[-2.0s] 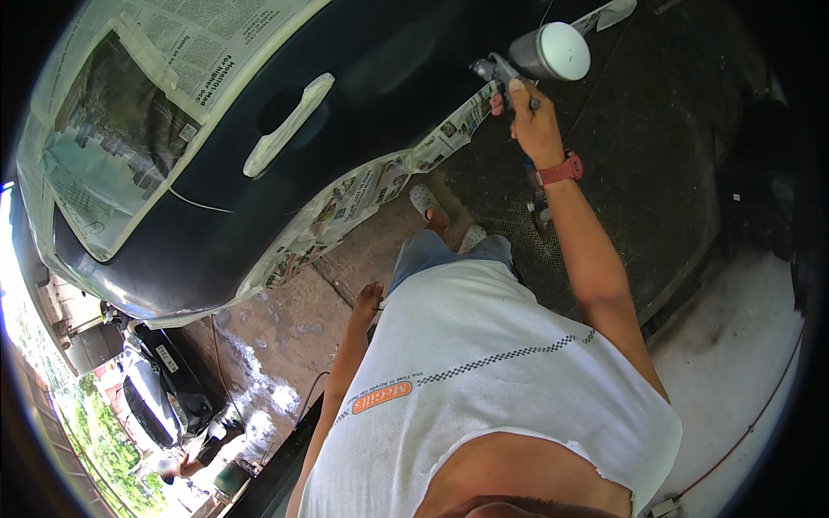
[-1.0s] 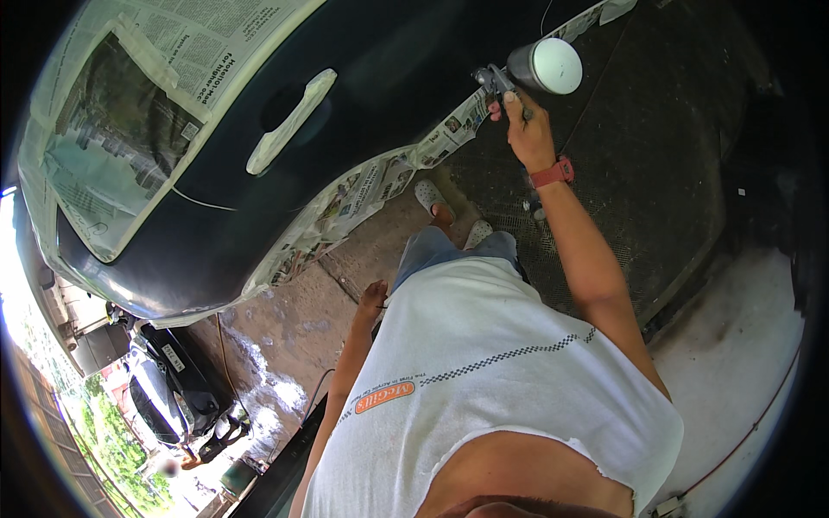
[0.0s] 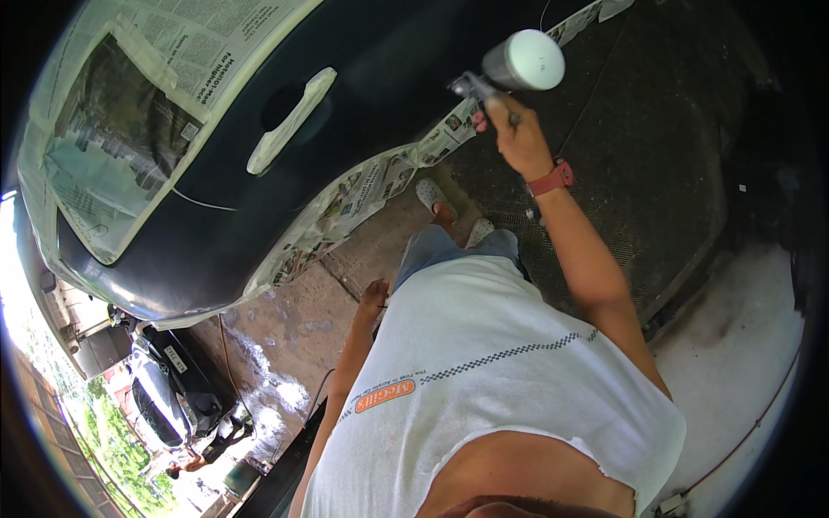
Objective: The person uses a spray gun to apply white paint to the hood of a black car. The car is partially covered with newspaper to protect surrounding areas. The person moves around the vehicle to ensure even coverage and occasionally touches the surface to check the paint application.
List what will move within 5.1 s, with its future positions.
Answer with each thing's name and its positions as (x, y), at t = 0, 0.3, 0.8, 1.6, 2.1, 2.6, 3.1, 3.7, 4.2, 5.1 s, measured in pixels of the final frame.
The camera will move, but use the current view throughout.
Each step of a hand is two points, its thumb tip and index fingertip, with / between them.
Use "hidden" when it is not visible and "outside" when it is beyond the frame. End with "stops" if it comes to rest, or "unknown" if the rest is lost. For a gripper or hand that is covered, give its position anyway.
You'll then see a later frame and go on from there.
metal spray gun with paint cup: (496, 79) (449, 110) (527, 50) (479, 47) (547, 24) (471, 111) (533, 58) (500, 30) (638, 9) outside
left hand: (390, 281)/(385, 281) (390, 278)/(384, 277) (391, 282)/(387, 281) (395, 279)/(392, 281) (395, 277)/(390, 277) (394, 274)/(388, 274) (409, 265)/(412, 264) (461, 195)/(455, 199) (472, 178)/(466, 182) (554, 132)/(534, 93)
right hand: (492, 99)/(482, 99) (449, 138)/(437, 129) (512, 66)/(503, 76) (475, 66)/(458, 74) (532, 37)/(518, 44) (471, 134)/(461, 117) (520, 78)/(511, 65) (502, 55)/(486, 41) (632, 17)/(622, 7) (619, 7)/(605, 8)

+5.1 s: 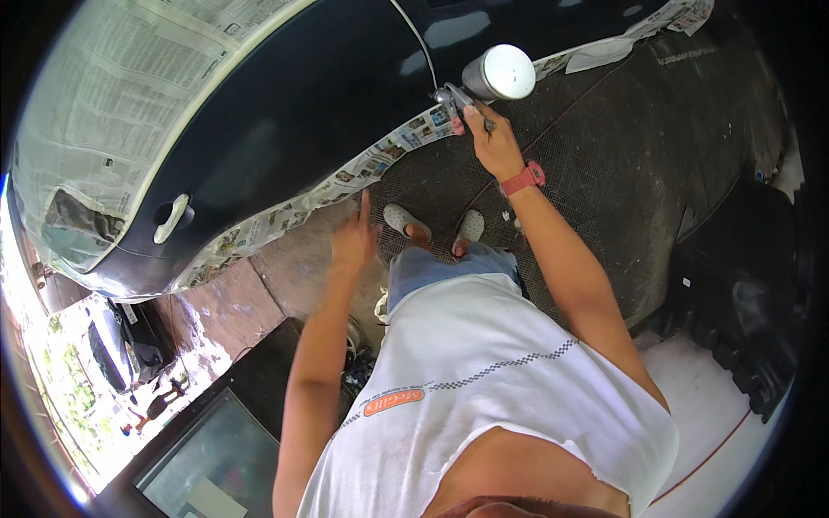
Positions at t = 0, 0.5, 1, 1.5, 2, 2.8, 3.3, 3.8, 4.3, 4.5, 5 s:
metal spray gun with paint cup: (475, 89) (511, 138) (501, 124) (494, 92) (466, 89) (497, 120) (451, 101) (472, 90) (458, 109) (467, 116) (499, 158)
left hand: (378, 232)/(363, 195) (402, 95)/(396, 45) (406, 83)/(404, 37) (398, 203)/(390, 176) (382, 216)/(370, 186) (401, 198)/(401, 171) (370, 334)/(362, 338) (374, 296)/(368, 293) (379, 313)/(376, 314) (377, 293)/(370, 290) (436, 113)/(418, 99)
right hand: (468, 109)/(459, 105) (502, 157)/(494, 138) (497, 140)/(482, 135) (484, 106)/(474, 105) (459, 107)/(450, 99) (481, 139)/(481, 120) (444, 120)/(441, 106) (463, 103)/(463, 96) (451, 130)/(447, 115) (459, 135)/(456, 118) (487, 176)/(486, 154)

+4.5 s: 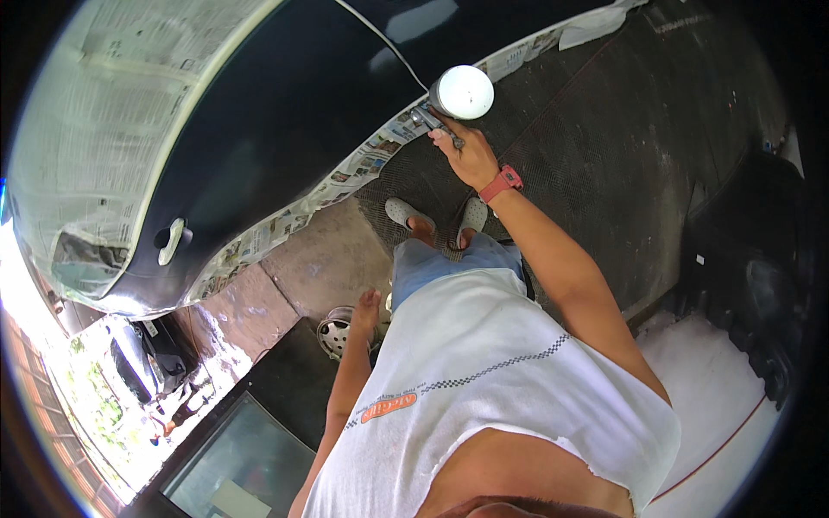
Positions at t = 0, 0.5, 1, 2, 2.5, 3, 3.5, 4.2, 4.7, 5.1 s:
metal spray gun with paint cup: (444, 110) (483, 152) (494, 167) stops
left hand: (378, 291)/(372, 288) (418, 107)/(399, 94) (432, 80)/(401, 66) (439, 81)/(401, 61) (440, 84)/(402, 64) (439, 84)/(398, 62) (440, 86)/(399, 59) (434, 93)/(401, 66) (437, 92)/(416, 72) (405, 66)/(409, 67)
right hand: (437, 132)/(434, 114) (470, 172)/(470, 148) (477, 186)/(478, 167) (482, 180)/(481, 166) (479, 179)/(479, 164) (478, 178)/(478, 162) (480, 180)/(479, 168) (477, 183)/(476, 170) (479, 183)/(479, 172) (483, 179)/(483, 167)

